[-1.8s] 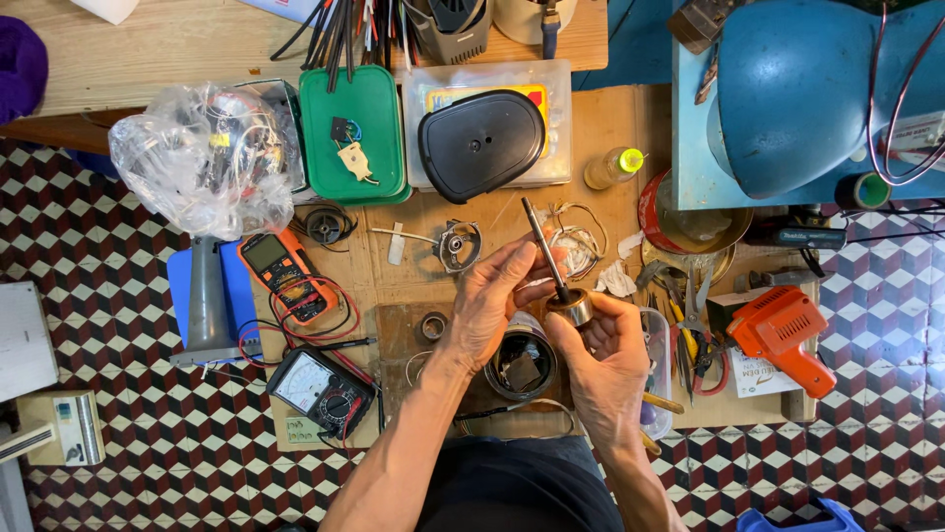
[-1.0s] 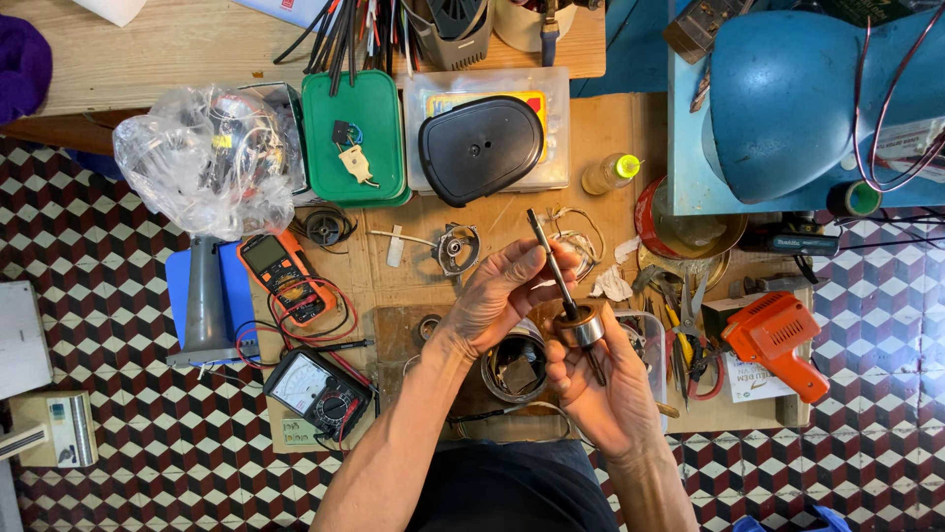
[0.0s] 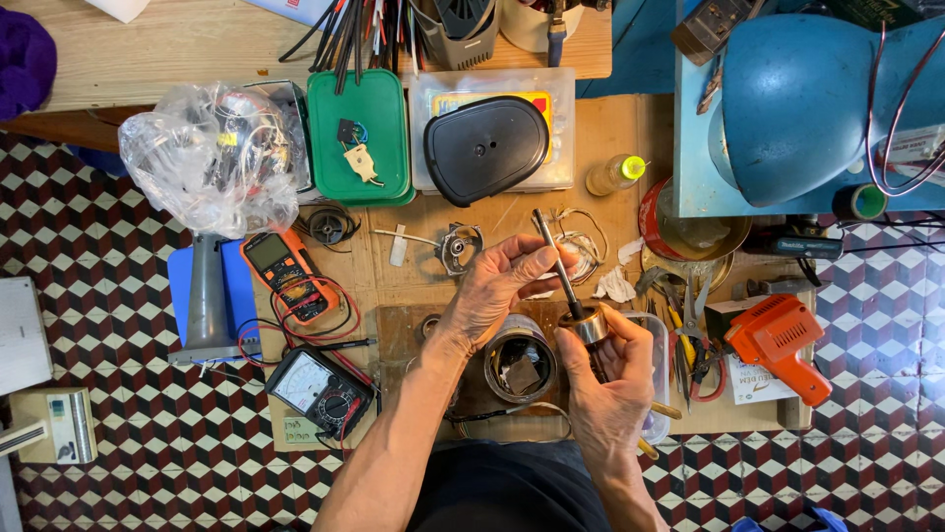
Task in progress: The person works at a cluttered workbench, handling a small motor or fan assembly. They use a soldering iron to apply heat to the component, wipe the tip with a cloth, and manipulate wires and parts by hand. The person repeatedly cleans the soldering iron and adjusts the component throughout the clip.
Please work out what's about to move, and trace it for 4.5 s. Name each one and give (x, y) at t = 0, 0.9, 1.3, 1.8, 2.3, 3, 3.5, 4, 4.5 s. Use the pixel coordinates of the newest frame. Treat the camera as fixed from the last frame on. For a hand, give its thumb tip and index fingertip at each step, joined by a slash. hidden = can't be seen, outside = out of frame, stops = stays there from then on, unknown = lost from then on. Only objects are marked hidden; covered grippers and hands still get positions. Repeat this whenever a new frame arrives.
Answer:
left hand: (543, 253)/(558, 253) (543, 259)/(563, 265) (543, 258)/(569, 261) (547, 254)/(575, 250) (550, 257)/(580, 254) (540, 256)/(561, 247) (546, 266)/(557, 252) (561, 269)/(575, 251) (562, 261)/(588, 254)
right hand: (570, 336)/(600, 310) (609, 324)/(567, 329) (606, 326)/(562, 331) (577, 337)/(601, 311) (596, 334)/(580, 315) (571, 337)/(609, 307) (565, 335)/(622, 309) (598, 331)/(568, 316) (622, 324)/(578, 327)

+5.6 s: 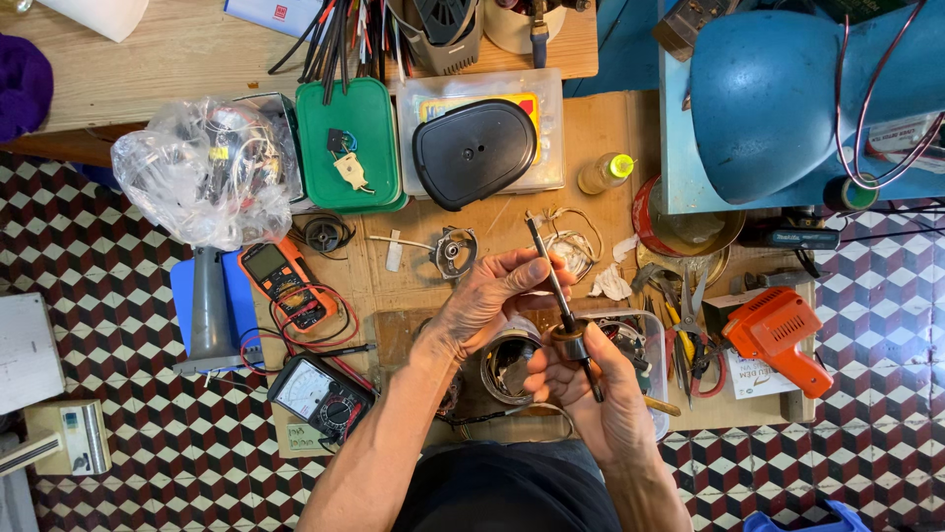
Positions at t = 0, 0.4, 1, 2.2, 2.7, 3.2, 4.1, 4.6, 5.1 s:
metal motor rotor with shaft: (570, 330) (578, 330) (577, 321) (593, 320) (585, 330) (585, 340) (587, 329) (588, 321) (617, 332)
left hand: (538, 265)/(557, 264) (538, 271)/(554, 267) (539, 262)/(559, 256) (558, 259)/(577, 259) (557, 264)/(588, 267) (557, 265)/(593, 268) (559, 265)/(590, 263) (555, 259)/(566, 253) (499, 262)/(522, 253)
right hand: (597, 328)/(547, 338) (556, 346)/(582, 319) (549, 335)/(591, 306) (563, 328)/(619, 312) (575, 349)/(569, 326) (621, 339)/(556, 350) (568, 350)/(581, 322) (558, 334)/(609, 315) (594, 339)/(624, 332)

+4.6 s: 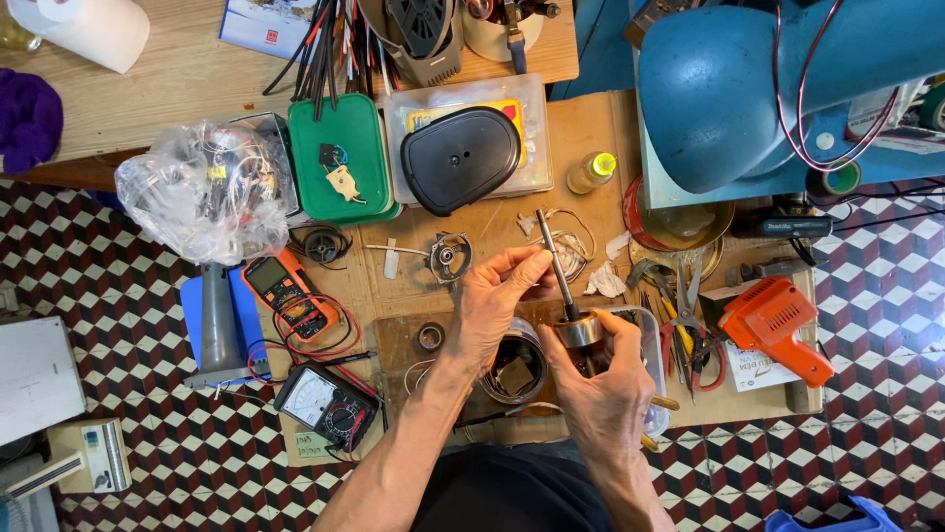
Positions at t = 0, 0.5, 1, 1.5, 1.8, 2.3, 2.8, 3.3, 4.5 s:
metal motor rotor with shaft: (574, 321) (606, 331) (604, 367) (644, 421) (650, 398) (640, 334) (644, 319) (642, 318) (659, 341)
small crumpled white tissue: (478, 284) (478, 284) (478, 284) (493, 269) (504, 268) (607, 258) (597, 257) (591, 255) (619, 275)
left hand: (539, 260)/(552, 255) (486, 266)/(510, 257) (421, 328)/(419, 315) (484, 284)/(493, 276) (503, 273)/(498, 271) (579, 272)/(604, 262) (584, 261)/(602, 249) (580, 256)/(599, 250) (593, 276)/(625, 269)
right hand: (546, 335)/(595, 314) (583, 339)/(613, 331) (583, 380)/(604, 369) (620, 431)/(640, 422) (640, 413)/(637, 400) (658, 343)/(628, 356) (647, 329)/(628, 334) (626, 342)/(644, 317) (700, 322)/(648, 365)

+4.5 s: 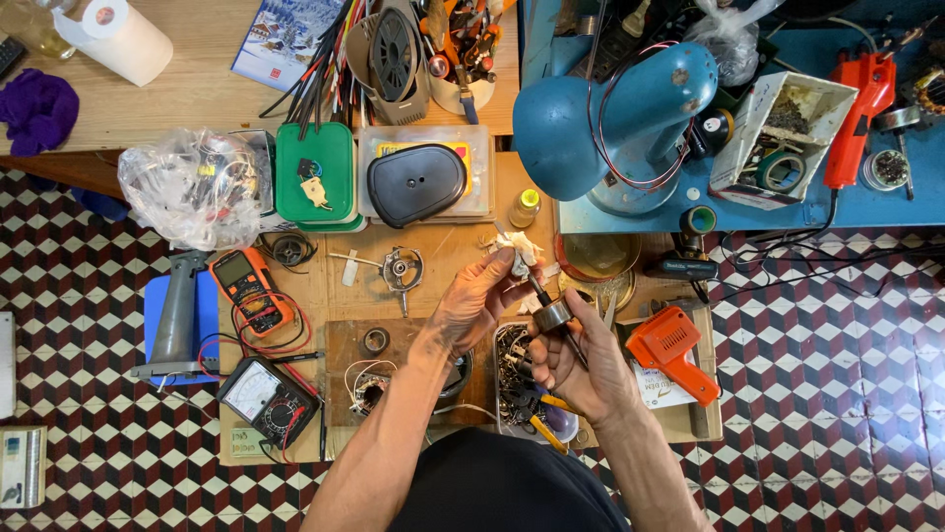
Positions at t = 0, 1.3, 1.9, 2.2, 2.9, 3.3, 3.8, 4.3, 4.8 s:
small crumpled white tissue: (518, 253) (460, 274) stops
right hand: (576, 293)/(540, 327) (522, 305)/(548, 291) (519, 311)/(548, 294) (539, 301)/(538, 312) (567, 291)/(526, 326) (570, 292)/(534, 317) (553, 297)/(530, 316) (521, 310)/(541, 308) (560, 290)/(533, 317)

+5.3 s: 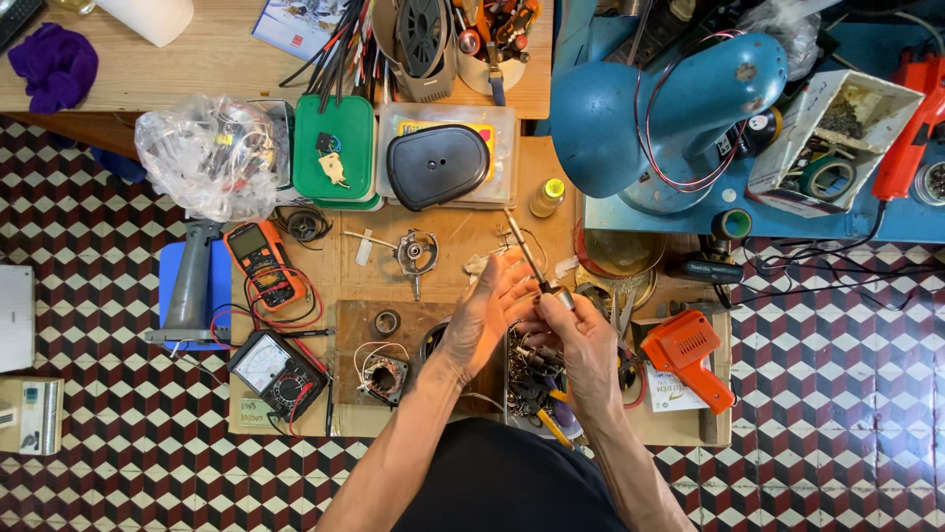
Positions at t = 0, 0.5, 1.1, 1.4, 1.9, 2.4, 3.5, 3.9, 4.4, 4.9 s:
metal motor rotor with shaft: (551, 294) (543, 275) (529, 275) (542, 285) (549, 296) (538, 287) (537, 305) (540, 298) (545, 292) (539, 304)
left hand: (487, 262)/(523, 251) (548, 283)/(540, 285) (541, 290)/(514, 268) (554, 305)/(530, 283) (565, 313)/(537, 293) (547, 303)/(531, 268) (523, 292)/(538, 312) (556, 316)/(532, 289) (547, 311)/(540, 285) (523, 300)/(550, 301)
right hand: (552, 302)/(539, 302) (536, 299)/(555, 277) (580, 245)/(565, 233) (588, 247)/(571, 241) (599, 257)/(582, 251) (597, 260)/(583, 253) (588, 264)/(574, 260) (599, 271)/(587, 271) (586, 266)/(571, 252) (580, 264)/(565, 257)

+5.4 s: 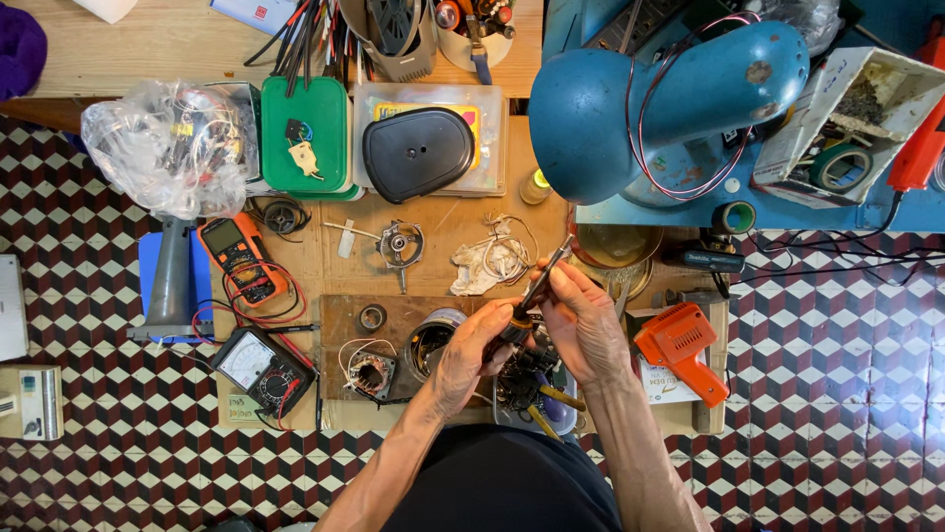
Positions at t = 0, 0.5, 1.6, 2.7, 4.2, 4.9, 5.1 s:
metal motor rotor with shaft: (518, 319) (509, 314) (514, 290) (520, 327) (512, 301) (517, 319) (517, 320)
left hand: (501, 308)/(530, 300) (483, 295)/(518, 321) (514, 309)/(505, 283) (504, 303)/(540, 327) (517, 319)/(505, 291) (492, 300)/(532, 321) (493, 302)/(534, 318)
right hand: (559, 276)/(546, 263) (553, 265)/(538, 262) (550, 281)/(546, 264) (559, 283)/(557, 279) (557, 282)/(554, 268) (559, 267)/(549, 255) (556, 268)/(542, 259)

